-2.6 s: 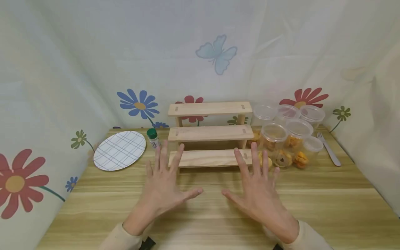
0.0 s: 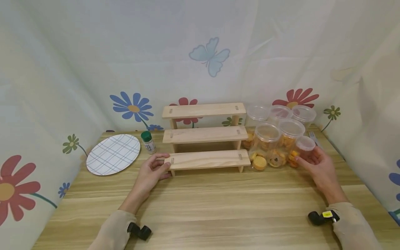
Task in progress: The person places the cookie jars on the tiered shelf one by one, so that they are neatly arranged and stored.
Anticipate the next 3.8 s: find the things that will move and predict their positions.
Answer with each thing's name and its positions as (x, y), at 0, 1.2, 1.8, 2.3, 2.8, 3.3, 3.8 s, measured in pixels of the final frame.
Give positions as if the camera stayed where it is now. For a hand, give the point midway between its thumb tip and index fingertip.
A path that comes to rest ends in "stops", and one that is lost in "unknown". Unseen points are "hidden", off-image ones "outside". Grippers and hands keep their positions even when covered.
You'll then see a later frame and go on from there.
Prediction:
small clear cookie jar: (300, 152) (327, 126) (319, 102) (276, 96) (239, 92) (208, 87) (186, 91)
right hand: (291, 152) (317, 129) (309, 104) (268, 96) (232, 92) (203, 88) (182, 91)

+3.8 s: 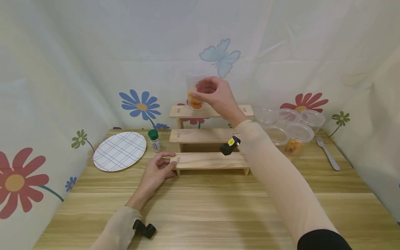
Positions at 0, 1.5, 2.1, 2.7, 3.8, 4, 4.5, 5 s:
small clear cookie jar: (196, 91) (182, 96) stops
right hand: (191, 91) (188, 93) (203, 102) (243, 108) (308, 121) (303, 127) (291, 140) (283, 148)

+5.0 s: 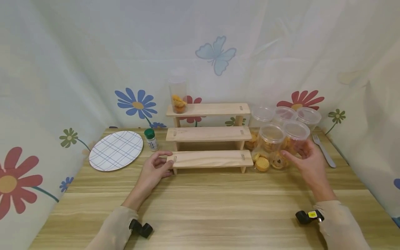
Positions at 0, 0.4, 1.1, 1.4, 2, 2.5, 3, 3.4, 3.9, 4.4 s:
tall clear jar with chocolate chip cookie: (288, 145) (287, 145) (287, 146) (293, 143) (310, 124) (317, 92) (276, 75) (248, 73) (218, 76) (206, 84)
right hand: (280, 146) (279, 150) (280, 150) (282, 147) (301, 128) (303, 96) (265, 80) (239, 78) (212, 82) (204, 87)

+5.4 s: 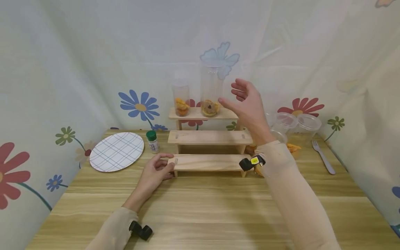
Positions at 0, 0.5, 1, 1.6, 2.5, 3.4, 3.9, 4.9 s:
tall clear jar with round yellow cookies: hidden (267, 154) (267, 154) (267, 154) (267, 153) (268, 153) (279, 142) (261, 91)
right hand: (223, 90) (254, 104) (271, 124) (266, 139) (259, 151) (258, 153) (268, 143) (250, 94)

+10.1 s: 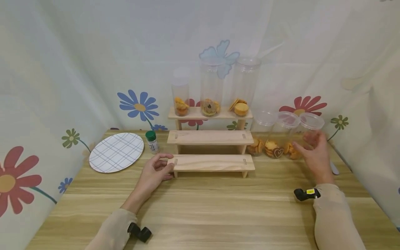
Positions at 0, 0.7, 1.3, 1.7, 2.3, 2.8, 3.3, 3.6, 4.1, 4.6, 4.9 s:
tall clear jar with orange crackers: (302, 137) (302, 137) (320, 126) (331, 117) (329, 112) (308, 109) (258, 105) (233, 106) (202, 111) (183, 117) (180, 118)
right hand: (295, 135) (296, 135) (313, 125) (322, 116) (321, 111) (298, 109) (250, 105) (226, 107) (197, 111) (180, 117) (177, 118)

